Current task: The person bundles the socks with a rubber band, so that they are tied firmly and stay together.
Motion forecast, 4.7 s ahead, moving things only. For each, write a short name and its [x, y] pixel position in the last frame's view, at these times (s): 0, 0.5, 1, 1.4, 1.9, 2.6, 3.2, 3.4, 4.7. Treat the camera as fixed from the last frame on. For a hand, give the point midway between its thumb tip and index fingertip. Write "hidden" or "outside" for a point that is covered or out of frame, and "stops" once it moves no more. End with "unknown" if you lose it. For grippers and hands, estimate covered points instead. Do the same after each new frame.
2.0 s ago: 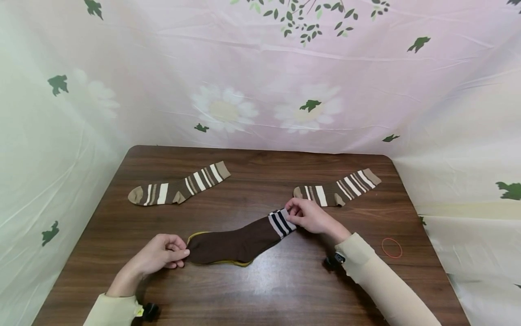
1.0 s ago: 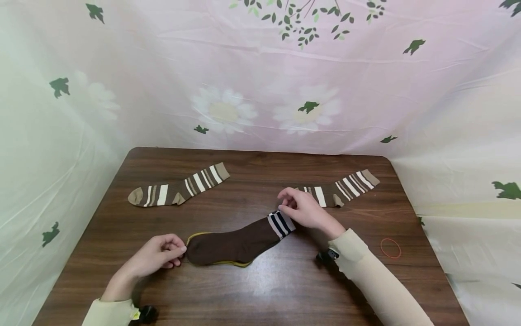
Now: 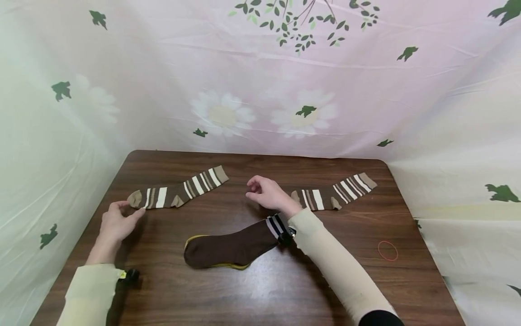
brown and white striped sock: [178, 192] [178, 192] [180, 194] [180, 196] [181, 196] [183, 196] [185, 196] [187, 198] [201, 208]
left hand: [131, 207] [128, 200] [134, 205] [134, 208] [136, 209] [141, 212] [143, 212] [143, 212] [147, 209]
right hand: [250, 190] [239, 181] [236, 177] [232, 177] [227, 176] [229, 181] [232, 190] [233, 189] [246, 183]

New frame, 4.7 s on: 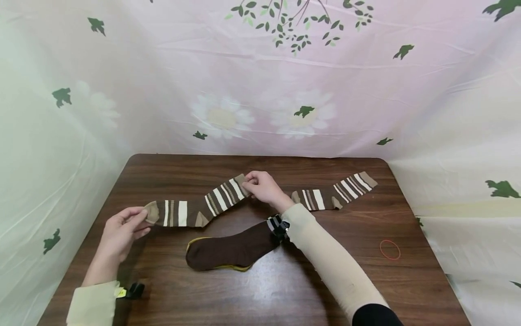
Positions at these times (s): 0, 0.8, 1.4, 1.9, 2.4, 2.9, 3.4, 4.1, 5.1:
brown and white striped sock: [200, 209] [212, 218] [225, 228] [234, 237] [239, 244] [239, 246] [240, 245] [240, 245] [245, 244]
left hand: [147, 211] [158, 219] [170, 233] [180, 246] [187, 253] [189, 255] [189, 256] [189, 258] [205, 237]
right hand: [245, 184] [262, 189] [278, 197] [288, 208] [293, 218] [294, 222] [295, 223] [294, 223] [308, 216]

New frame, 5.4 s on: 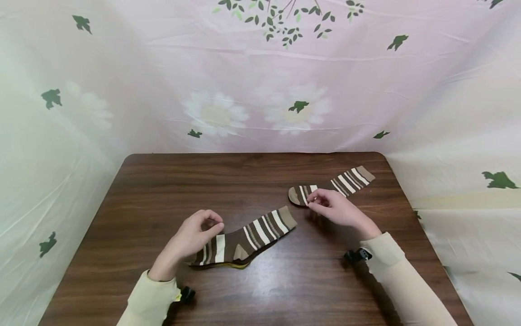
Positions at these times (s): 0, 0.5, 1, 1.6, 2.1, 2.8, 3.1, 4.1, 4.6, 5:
brown and white striped sock: [327, 187] [327, 187] [327, 187] [329, 192] [328, 192] [325, 193] [324, 194] [313, 189] [293, 194] [276, 202]
left hand: [224, 227] [263, 214] [286, 207] [299, 201] [304, 198] [300, 198] [300, 197] [280, 186] [255, 194] [236, 205]
right hand: [314, 205] [331, 192] [350, 183] [367, 174] [373, 172] [368, 179] [370, 178] [366, 165] [349, 169] [333, 182]

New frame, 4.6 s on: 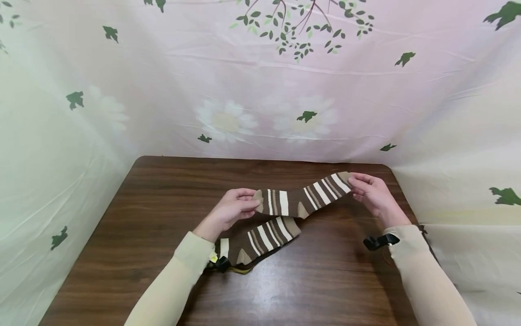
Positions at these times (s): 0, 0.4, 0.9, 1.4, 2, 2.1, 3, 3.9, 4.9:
brown and white striped sock: [300, 200] [283, 207] [265, 220] [247, 232] [236, 245] [237, 246] [236, 247] [234, 245] [244, 245]
left hand: [262, 199] [243, 209] [220, 222] [196, 235] [183, 250] [185, 251] [187, 256] [188, 259] [189, 239]
right hand: [355, 178] [339, 191] [325, 202] [310, 211] [299, 224] [298, 225] [297, 226] [298, 226] [331, 237]

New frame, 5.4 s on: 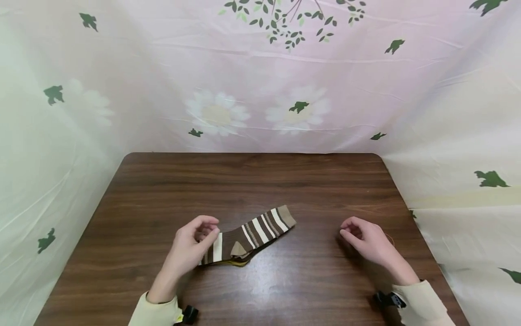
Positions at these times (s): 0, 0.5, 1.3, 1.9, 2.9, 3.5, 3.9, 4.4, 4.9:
brown and white striped sock: [236, 241] [236, 241] [236, 241] [258, 240] [254, 250] [252, 255] [251, 254] [248, 251] [245, 249]
red rubber band: [389, 240] [386, 238] [381, 236] [370, 238] [332, 233] [312, 227] [312, 222] [312, 219] [306, 218]
left hand: [220, 230] [245, 236] [258, 229] [266, 223] [268, 229] [271, 227] [271, 227] [272, 224] [273, 222]
right hand: [346, 233] [376, 242] [384, 245] [382, 243] [339, 225] [318, 215] [319, 217] [314, 217] [307, 216]

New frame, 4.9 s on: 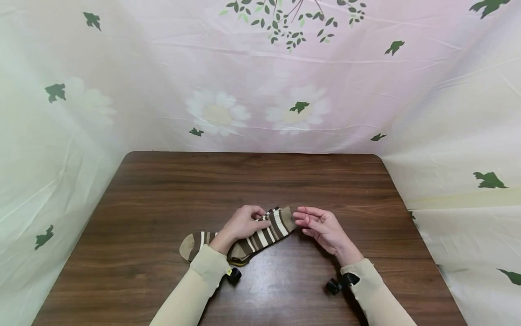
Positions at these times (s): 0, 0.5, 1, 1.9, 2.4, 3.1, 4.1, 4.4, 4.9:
red rubber band: [306, 216] [311, 209] [309, 221] [288, 218] [287, 223] [280, 223] [280, 226] [275, 225] [269, 232]
left hand: [273, 221] [272, 222] [272, 220] [277, 218] [282, 219] [283, 224] [280, 218] [275, 222] [265, 231]
right hand: [307, 216] [311, 208] [305, 216] [286, 217] [283, 220] [275, 224] [274, 230] [276, 235] [277, 234]

